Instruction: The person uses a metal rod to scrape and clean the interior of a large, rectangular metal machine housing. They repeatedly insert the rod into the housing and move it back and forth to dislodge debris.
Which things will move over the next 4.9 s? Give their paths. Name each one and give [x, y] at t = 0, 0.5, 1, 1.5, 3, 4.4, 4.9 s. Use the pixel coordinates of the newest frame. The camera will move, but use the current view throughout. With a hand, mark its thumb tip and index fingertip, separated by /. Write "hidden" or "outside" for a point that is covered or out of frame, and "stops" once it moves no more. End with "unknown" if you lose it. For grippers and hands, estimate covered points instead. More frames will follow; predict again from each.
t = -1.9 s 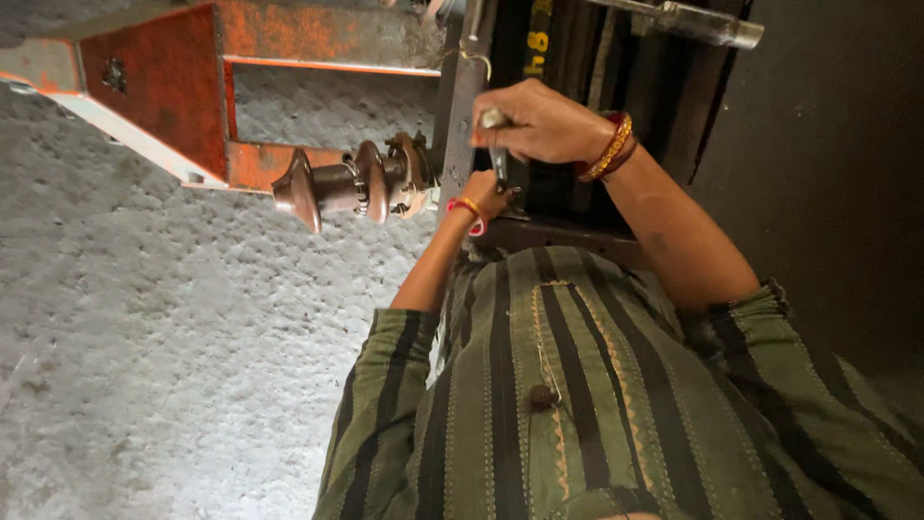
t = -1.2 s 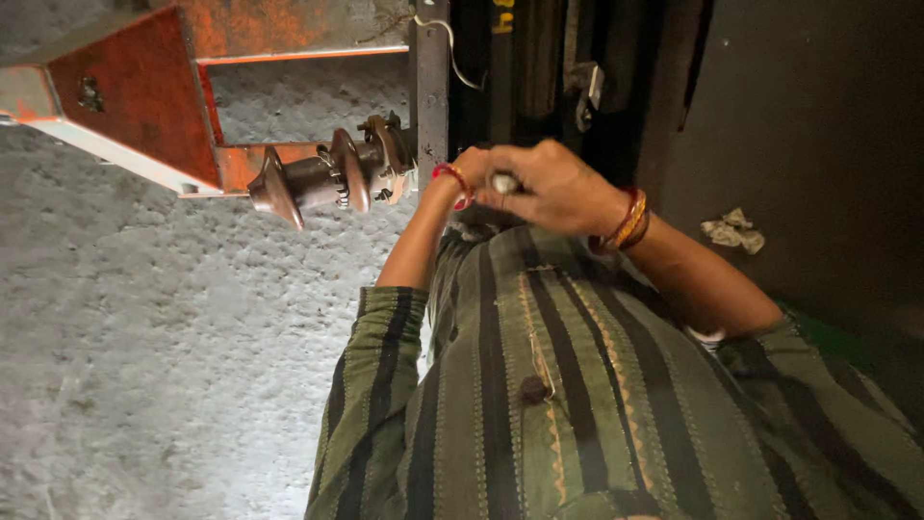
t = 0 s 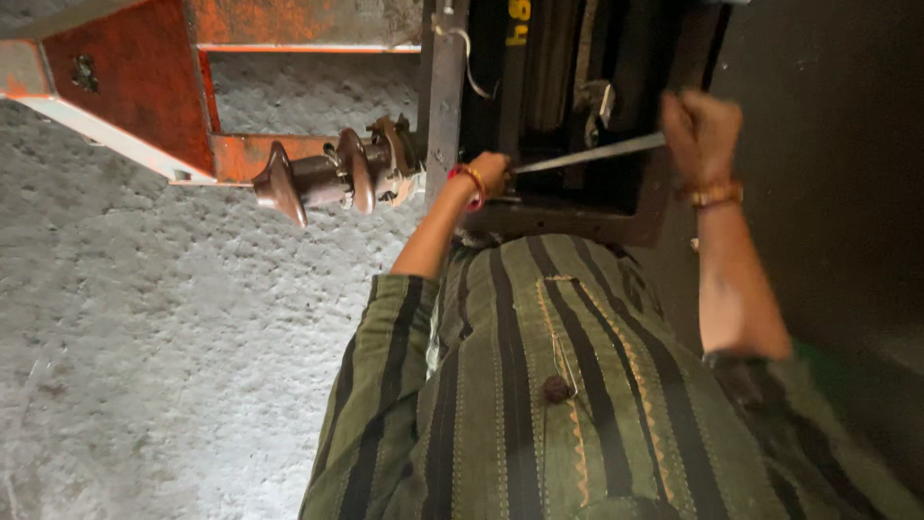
long steel ring spanner: [589, 155] [590, 175] [592, 195] [581, 138] [588, 177] [596, 171] [546, 130]
left hand: [516, 173]/[515, 171] [488, 156]/[497, 149] [516, 196]/[512, 189] [514, 167]/[518, 159] [518, 168]/[515, 170] [519, 188]/[516, 172] [511, 163]/[517, 158]
right hand: [663, 87]/[667, 118] [399, 181]/[437, 181] [654, 171]/[675, 195] [632, 65]/[654, 98] [652, 149]/[659, 166] [673, 130]/[685, 156] [544, 68]/[571, 81]

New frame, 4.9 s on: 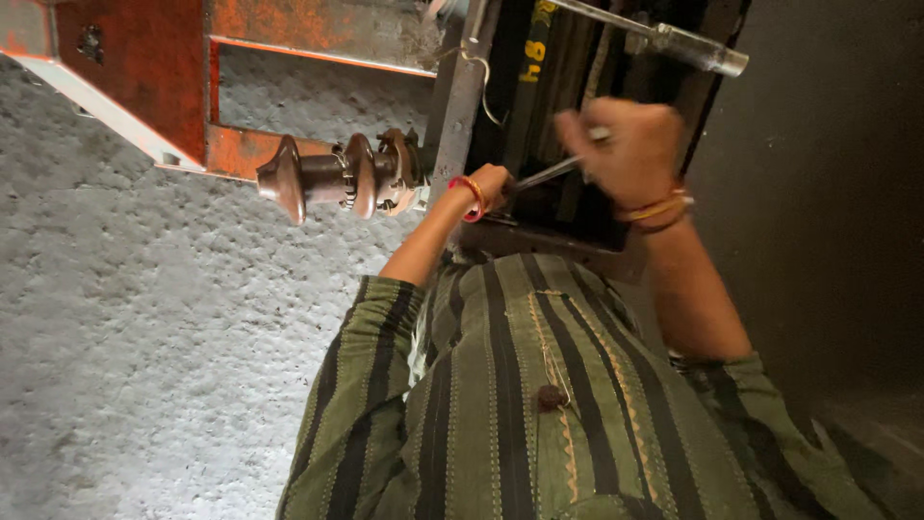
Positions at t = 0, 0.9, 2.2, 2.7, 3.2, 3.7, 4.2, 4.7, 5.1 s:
long steel ring spanner: [549, 172] [570, 211] [537, 151] [417, 150] [444, 63] [482, 146] [511, 181] [535, 205] [584, 221]
left hand: [509, 197]/[516, 193] [497, 218]/[495, 207] [501, 178]/[503, 171] [459, 122]/[473, 119] [514, 168]/[505, 158] [510, 181]/[507, 160] [501, 183]/[500, 180] [497, 190]/[497, 190] [515, 213]/[505, 205]
right hand: [559, 117]/[581, 132] [626, 191]/[644, 208] [557, 100]/[581, 120] [387, 174]/[417, 153] [402, 57]/[436, 61] [452, 152]/[470, 146] [613, 157]/[617, 162] [572, 213]/[575, 210] [660, 225]/[668, 230]

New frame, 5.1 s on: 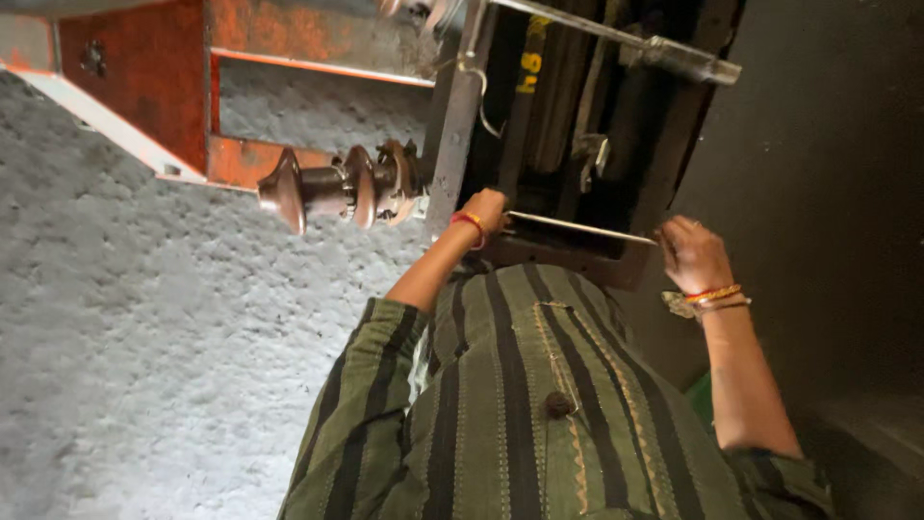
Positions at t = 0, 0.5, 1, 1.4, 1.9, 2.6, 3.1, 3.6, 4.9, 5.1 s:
long steel ring spanner: [580, 228] [576, 205] [554, 198] [525, 194] [589, 227] [588, 220] [569, 200] hidden [542, 184] [551, 194]
left hand: [513, 221]/[503, 212] [525, 206]/[517, 197] [515, 209]/[522, 200] [511, 212]/[515, 208] [522, 215]/[522, 209] [521, 207]/[521, 207] [521, 207]/[531, 199] [509, 219]/[515, 215] [512, 204]/[524, 194] [501, 214]/[509, 204]
right hand: [655, 232]/[662, 237] [583, 210]/[588, 211] [524, 220]/[531, 222] [493, 218]/[493, 214] [596, 233]/[613, 231] [600, 228]/[616, 229] [581, 204]/[595, 209] [492, 182]/[508, 187] [571, 174]/[595, 174] [489, 204]/[504, 210]

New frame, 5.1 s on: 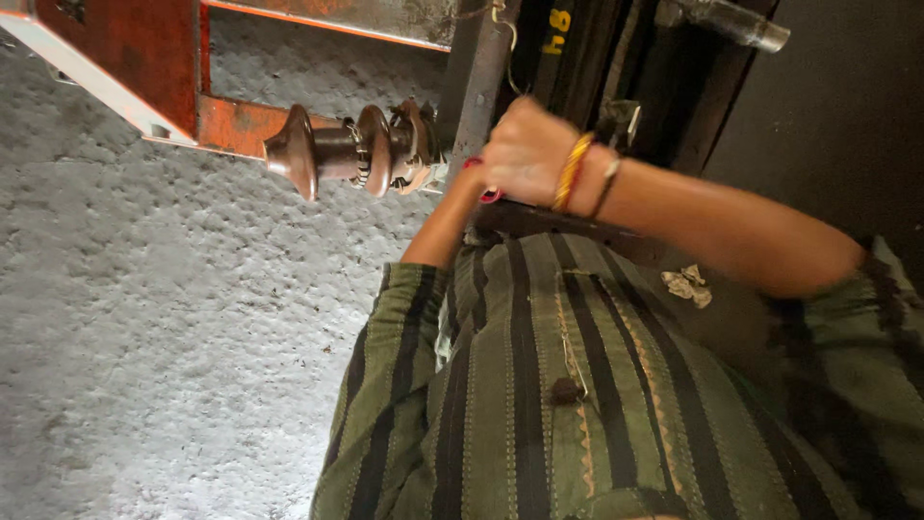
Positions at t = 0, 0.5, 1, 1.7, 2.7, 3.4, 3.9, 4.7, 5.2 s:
long steel ring spanner: [571, 163] [591, 188] [610, 209] [546, 165] [612, 201] [548, 136] [617, 206] [610, 176] [575, 140]
left hand: [513, 184]/[521, 174] [509, 199]/[516, 189] [537, 189]/[536, 190] [529, 177]/[534, 164] [535, 181]/[536, 183] [524, 181]/[521, 169] [536, 185]/[534, 190] [521, 180]/[520, 176] [520, 169]/[525, 155]
right hand: [512, 169]/[529, 176] [508, 186]/[527, 188] [667, 217]/[670, 211] [572, 155]/[590, 151] [671, 180]/[694, 203] [510, 72]/[547, 79] [690, 187]/[705, 217] [706, 104]/[711, 155] [616, 58]/[631, 76]

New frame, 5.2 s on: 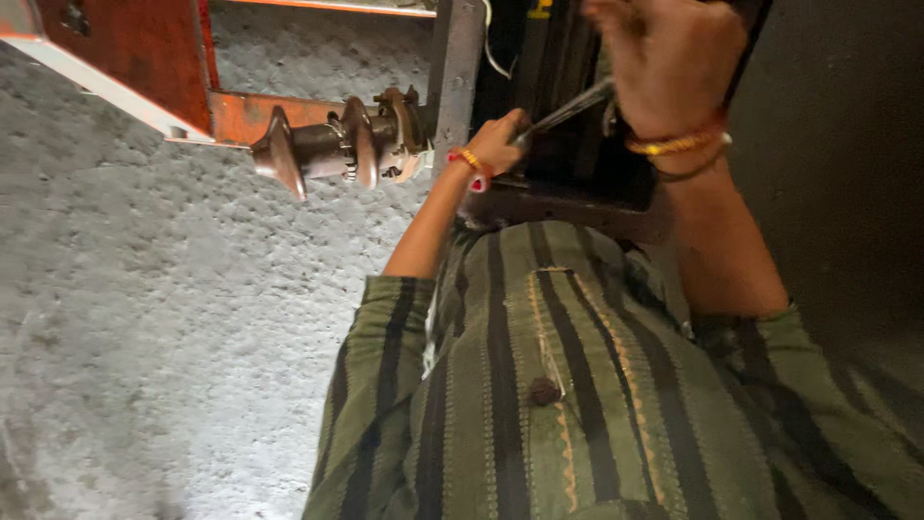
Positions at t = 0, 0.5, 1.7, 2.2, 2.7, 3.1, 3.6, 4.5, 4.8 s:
long steel ring spanner: [575, 107] hidden [611, 119] [561, 117] [545, 143] [606, 164] [610, 131] [520, 124] [594, 143]
left hand: [525, 140]/[530, 124] [532, 143]/[539, 110] [528, 124]/[527, 122] [510, 145]/[513, 124] [515, 144]/[514, 139] [528, 142]/[526, 146] [524, 143]/[524, 136] [516, 148]/[516, 136] [514, 148]/[518, 141]
right hand: [599, 17]/[622, 34] [426, 131]/[488, 125] [705, 38]/[701, 68] [593, 61]/[611, 60] [539, 122]/[584, 133] [691, 127]/[691, 140] [717, 49]/[702, 93] [488, 68]/[534, 82] [656, 85]/[675, 110]

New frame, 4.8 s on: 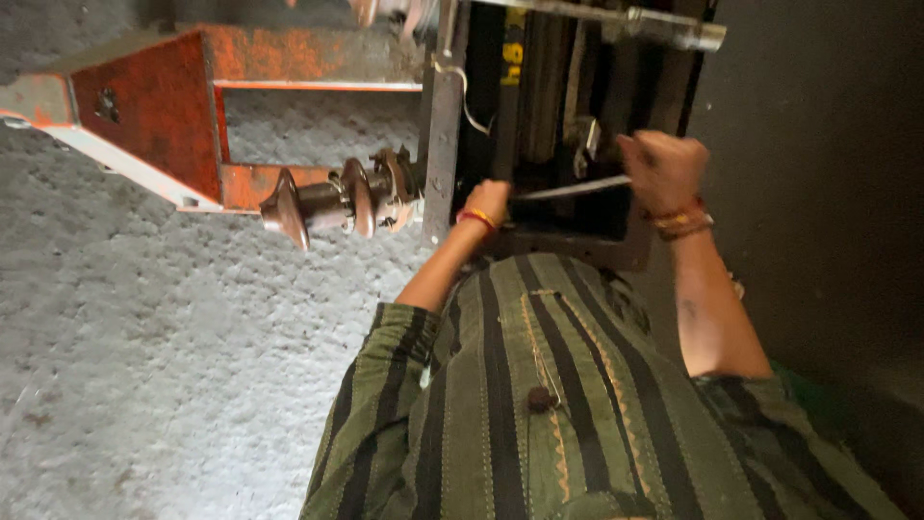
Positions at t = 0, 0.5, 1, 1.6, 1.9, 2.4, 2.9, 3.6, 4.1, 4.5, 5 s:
long steel ring spanner: [575, 189] [586, 184] [589, 178] [542, 166] [496, 185] hidden hidden [589, 179] [550, 118] [486, 143] [551, 171]
left hand: [503, 199]/[506, 193] [505, 203]/[506, 198] [513, 185]/[512, 180] [519, 198]/[526, 179] [505, 189]/[516, 172] [503, 182]/[510, 168] [509, 188]/[516, 178] [509, 190]/[511, 185] [514, 162]/[516, 152] [513, 175]/[507, 159] [506, 181]/[505, 178]
right hand: [621, 136]/[640, 156] [652, 111]/[659, 144] [658, 115]/[668, 147] [513, 118]/[568, 132] [439, 148]/[499, 141] [399, 161]/[441, 149] [418, 145]/[454, 140] [661, 133]/[662, 145] [578, 21]/[594, 42] [447, 120]/[475, 113] [589, 137]/[595, 145]

